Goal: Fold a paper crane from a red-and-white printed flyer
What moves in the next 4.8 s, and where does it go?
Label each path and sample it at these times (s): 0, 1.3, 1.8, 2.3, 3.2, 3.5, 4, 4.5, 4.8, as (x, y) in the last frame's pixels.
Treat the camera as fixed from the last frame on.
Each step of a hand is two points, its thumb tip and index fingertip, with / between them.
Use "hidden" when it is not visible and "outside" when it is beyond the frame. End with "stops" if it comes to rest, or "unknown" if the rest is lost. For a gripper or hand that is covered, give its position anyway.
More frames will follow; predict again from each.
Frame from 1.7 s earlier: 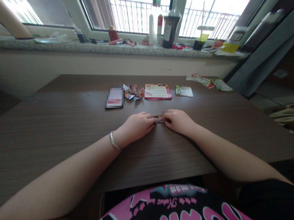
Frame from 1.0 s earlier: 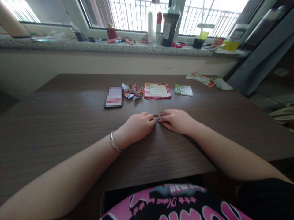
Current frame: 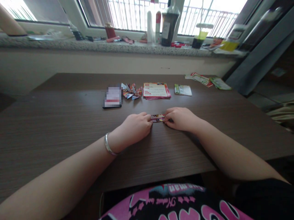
left hand: (150, 126)/(150, 126) (152, 124)/(153, 123) (155, 122)/(155, 121) (154, 121)/(155, 121) (153, 121)/(155, 118) (153, 120)/(154, 119) stops
right hand: (166, 122)/(165, 123) (160, 121)/(161, 120) (160, 121)/(160, 120) (160, 119)/(160, 119) (159, 115)/(158, 117) (159, 116)/(159, 116) (158, 118)/(159, 118) (157, 121)/(158, 119) (159, 121)/(161, 119)

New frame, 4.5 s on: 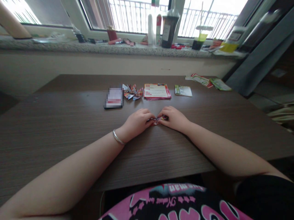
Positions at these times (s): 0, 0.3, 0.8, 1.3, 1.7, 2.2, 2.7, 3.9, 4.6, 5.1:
right hand: (158, 121)/(158, 119) (159, 122)/(161, 119) (157, 122)/(159, 121) (160, 121)/(161, 121) (160, 120)/(160, 120) (161, 117)/(159, 114) (158, 126)/(157, 124) (158, 122)/(158, 122) (158, 124)/(158, 122) (160, 124)/(161, 124)

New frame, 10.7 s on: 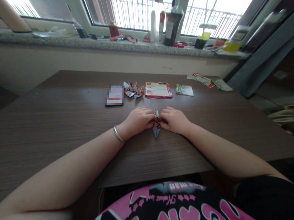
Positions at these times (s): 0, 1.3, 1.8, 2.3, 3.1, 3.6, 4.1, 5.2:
right hand: (160, 122)/(160, 122) (157, 118)/(160, 120) (157, 118)/(160, 119) (156, 117)/(160, 118) (158, 116)/(160, 116) (157, 118)/(158, 117) (157, 117)/(159, 116) (157, 120)/(157, 120)

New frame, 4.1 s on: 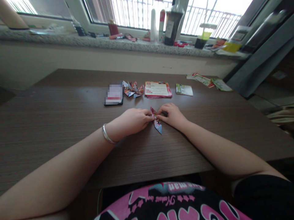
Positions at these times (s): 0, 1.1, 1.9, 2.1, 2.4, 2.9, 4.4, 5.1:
left hand: (147, 122)/(154, 120) (154, 119)/(151, 117) (154, 120)/(153, 117) (154, 120)/(153, 117) (155, 122)/(154, 119) (154, 122)/(154, 119) (155, 123)/(154, 121) (153, 119)/(156, 121)
right hand: (157, 117)/(158, 115) (156, 119)/(156, 119) (157, 117)/(156, 118) (156, 118)/(156, 120) (156, 121)/(157, 121) (158, 120)/(158, 121) (159, 120)/(159, 120) (160, 115)/(158, 115)

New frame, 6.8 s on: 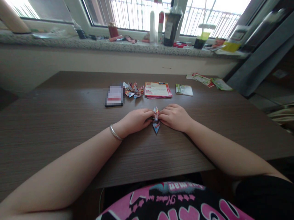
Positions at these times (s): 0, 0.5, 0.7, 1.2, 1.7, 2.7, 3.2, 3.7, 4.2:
partly folded printed paper crane: (156, 120) (155, 120) (156, 120) (157, 119) (157, 117) (156, 114) stops

